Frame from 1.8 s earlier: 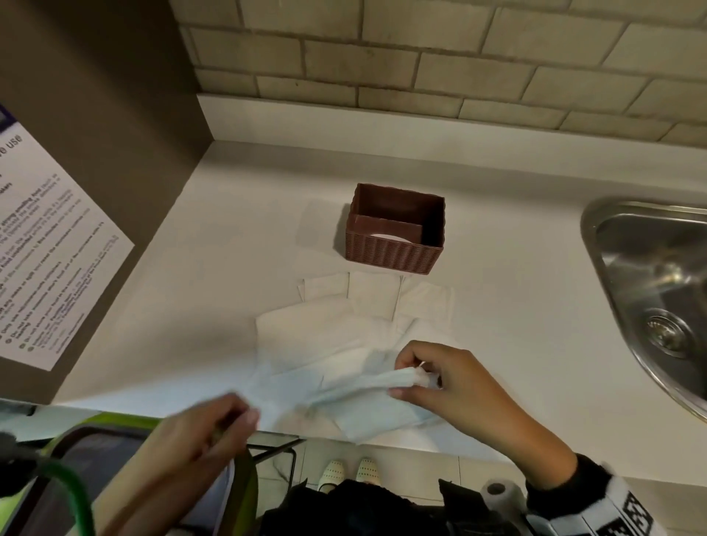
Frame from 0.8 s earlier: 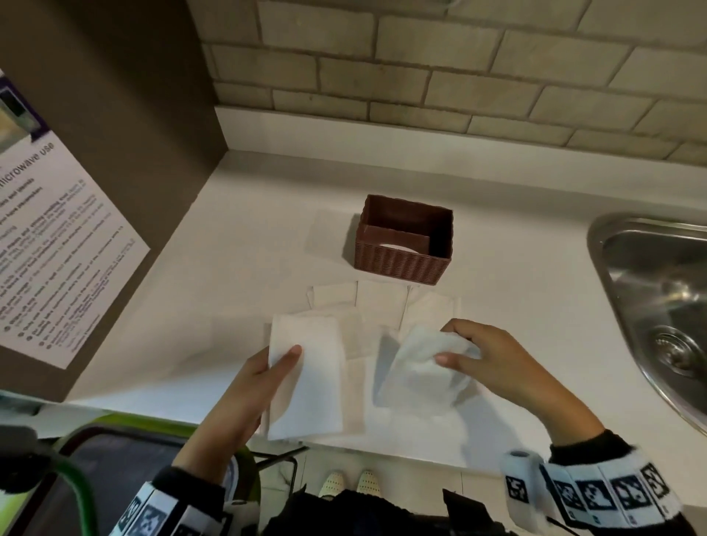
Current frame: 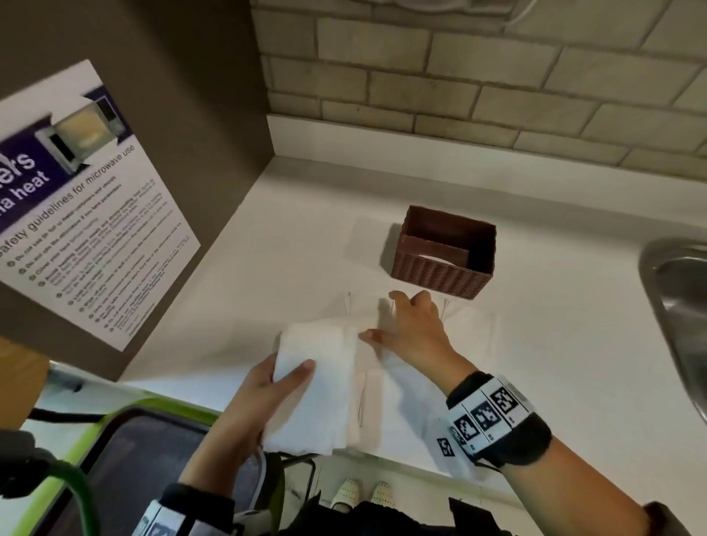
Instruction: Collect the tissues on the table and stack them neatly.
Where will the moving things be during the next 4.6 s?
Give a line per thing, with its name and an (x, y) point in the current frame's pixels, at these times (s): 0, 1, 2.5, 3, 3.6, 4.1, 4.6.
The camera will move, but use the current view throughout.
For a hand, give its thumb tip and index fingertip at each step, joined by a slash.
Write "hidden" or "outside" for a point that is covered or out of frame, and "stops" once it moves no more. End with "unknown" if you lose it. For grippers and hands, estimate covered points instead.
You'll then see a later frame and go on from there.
gathered stack of white tissues: (315, 387) (264, 383) (214, 404) (235, 357) (346, 365) (319, 349) (308, 354)
white folded tissue: hidden (342, 367) (335, 379) (335, 384) (362, 364) hidden hidden
white folded tissue: (470, 332) (470, 332) (470, 332) (470, 332) (470, 332) (459, 342) (439, 339)
left hand: (313, 357)/(310, 357) (265, 357)/(264, 360) (202, 381)/(214, 379) (223, 337)/(226, 334) (362, 307)/(371, 315) (318, 321)/(322, 320) (300, 323)/(304, 322)
right hand: (364, 330)/(391, 299) (394, 356)/(391, 334) (334, 359)/(350, 312) (339, 368)/(332, 314) (353, 324)/(351, 271) (457, 338)/(478, 305) (442, 312)/(430, 296)

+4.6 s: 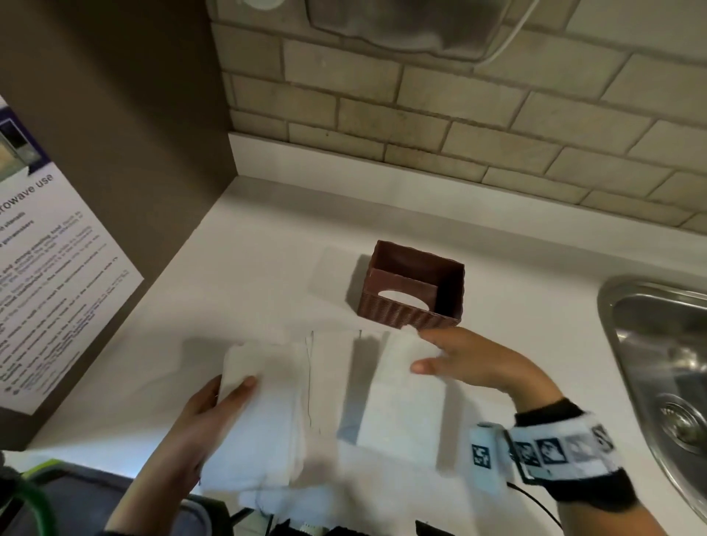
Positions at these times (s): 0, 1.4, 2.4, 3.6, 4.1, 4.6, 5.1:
gathered stack of white tissues: (260, 416) (239, 438) (249, 418) (349, 382) (350, 364) (355, 400) (369, 353)
white folded tissue: (345, 376) (385, 413) hidden hidden hidden hidden hidden
white folded tissue: (318, 376) (318, 376) (356, 411) hidden hidden hidden hidden
left hand: (252, 377)/(258, 373) (230, 397)/(233, 397) (232, 378)/(232, 374) (338, 340)/(333, 327) (345, 376)/(331, 342) (356, 344)/(345, 337) (328, 342)/(301, 311)
right hand: (408, 366)/(397, 344) (391, 363)/(381, 357) (355, 385)/(362, 366) (362, 326)/(362, 303) (341, 391)/(367, 340) (366, 343)/(365, 327) (403, 324)/(404, 315)

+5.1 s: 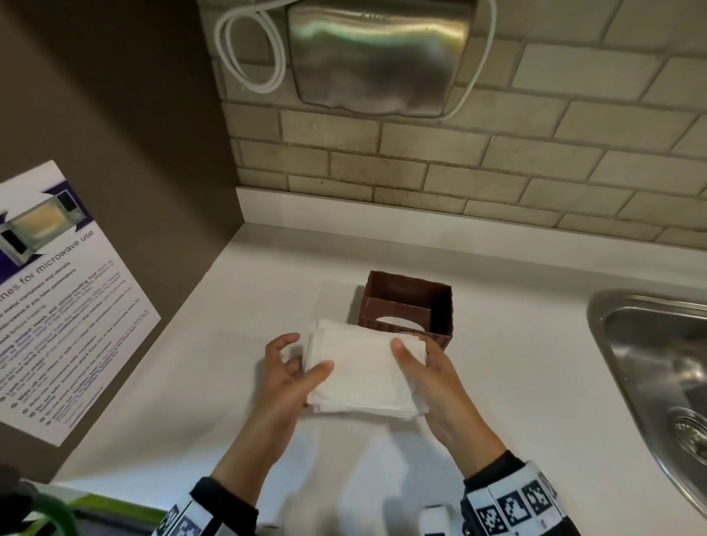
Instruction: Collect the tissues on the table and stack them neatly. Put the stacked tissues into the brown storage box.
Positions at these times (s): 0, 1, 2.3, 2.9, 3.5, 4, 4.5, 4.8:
gathered stack of white tissues: (365, 370) (358, 363) (346, 386) (399, 312) (408, 305) (406, 304) (403, 298) (411, 302)
left hand: (327, 362)/(302, 335) (314, 338)/(296, 331) (333, 327)/(312, 323) (348, 301)/(364, 304) (380, 307)/(387, 301) (385, 304)/(391, 287) (396, 306)/(386, 316) (402, 307)/(398, 311)
right hand: (393, 341)/(395, 334) (392, 358)/(377, 351) (344, 401)/(344, 371) (432, 317)/(440, 295) (429, 310)/(427, 290) (430, 324)/(422, 308) (432, 321)/(425, 319) (424, 318)/(419, 301)

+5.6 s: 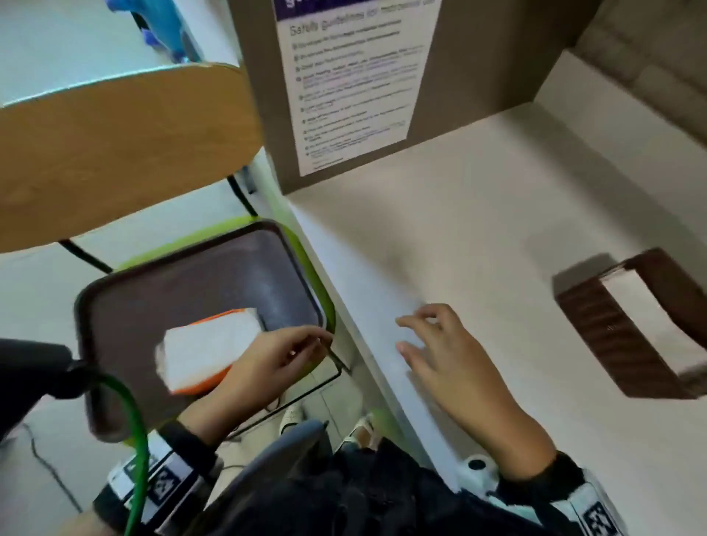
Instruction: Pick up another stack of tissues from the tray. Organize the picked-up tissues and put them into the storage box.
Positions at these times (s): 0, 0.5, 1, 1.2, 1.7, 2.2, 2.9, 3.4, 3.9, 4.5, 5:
thick stack of white tissues: (210, 348) (210, 348) (207, 348) (207, 349) (208, 349) (207, 348) (213, 348) (200, 347) (155, 337) (244, 287) (487, 276)
orange tissue pack: (208, 354) (208, 354) (212, 355) (213, 355) (214, 355) (214, 355) (219, 356) (219, 363) (211, 363) (221, 324) (221, 324)
left hand: (317, 346)/(335, 340) (218, 348)/(210, 335) (232, 349)/(228, 318) (232, 351)/(227, 320) (228, 352)/(234, 321) (218, 350)/(234, 319) (224, 347)/(232, 325) (214, 353)/(226, 326) (178, 333)/(204, 305) (268, 286)/(279, 253) (467, 249)/(461, 228)
right hand: (400, 341)/(392, 319) (232, 369)/(236, 341) (239, 342)/(257, 329) (238, 342)/(257, 322) (241, 338)/(258, 321) (246, 343)/(258, 323) (247, 342)/(256, 322) (236, 353)/(255, 318) (207, 366)/(236, 318) (290, 252)/(306, 244) (522, 283)/(537, 272)

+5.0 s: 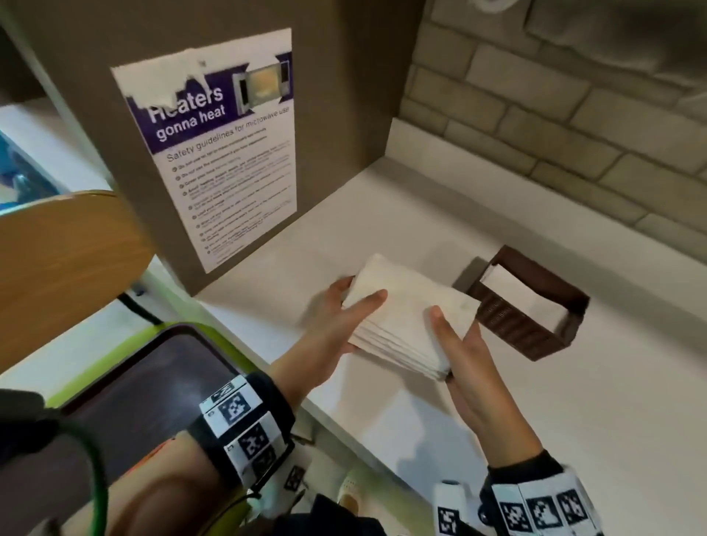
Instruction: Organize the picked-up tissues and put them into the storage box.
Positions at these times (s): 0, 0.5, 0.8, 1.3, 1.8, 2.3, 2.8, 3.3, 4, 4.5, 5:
thick stack of white tissues: (407, 316) (480, 335) (471, 356) (476, 347) (481, 343) (491, 343) (481, 362) (481, 362) (479, 361) (493, 354) (561, 281)
left hand: (383, 297)/(371, 280) (453, 343)/(428, 278) (447, 371)/(441, 303) (458, 350)/(450, 303) (459, 313)/(453, 305) (473, 311)/(473, 294) (449, 366)/(462, 315) (473, 335)/(464, 317) (467, 348)/(455, 303) (459, 315)/(477, 318) (512, 265)/(543, 249)
right hand: (433, 310)/(439, 294) (495, 350)/(503, 322) (477, 387)/(503, 350) (485, 363)/(502, 335) (515, 336)/(511, 323) (571, 338)/(543, 327) (483, 391)/(505, 358) (511, 364)/(514, 347) (501, 366)/(515, 353) (543, 357)/(549, 335) (594, 287)/(599, 259)

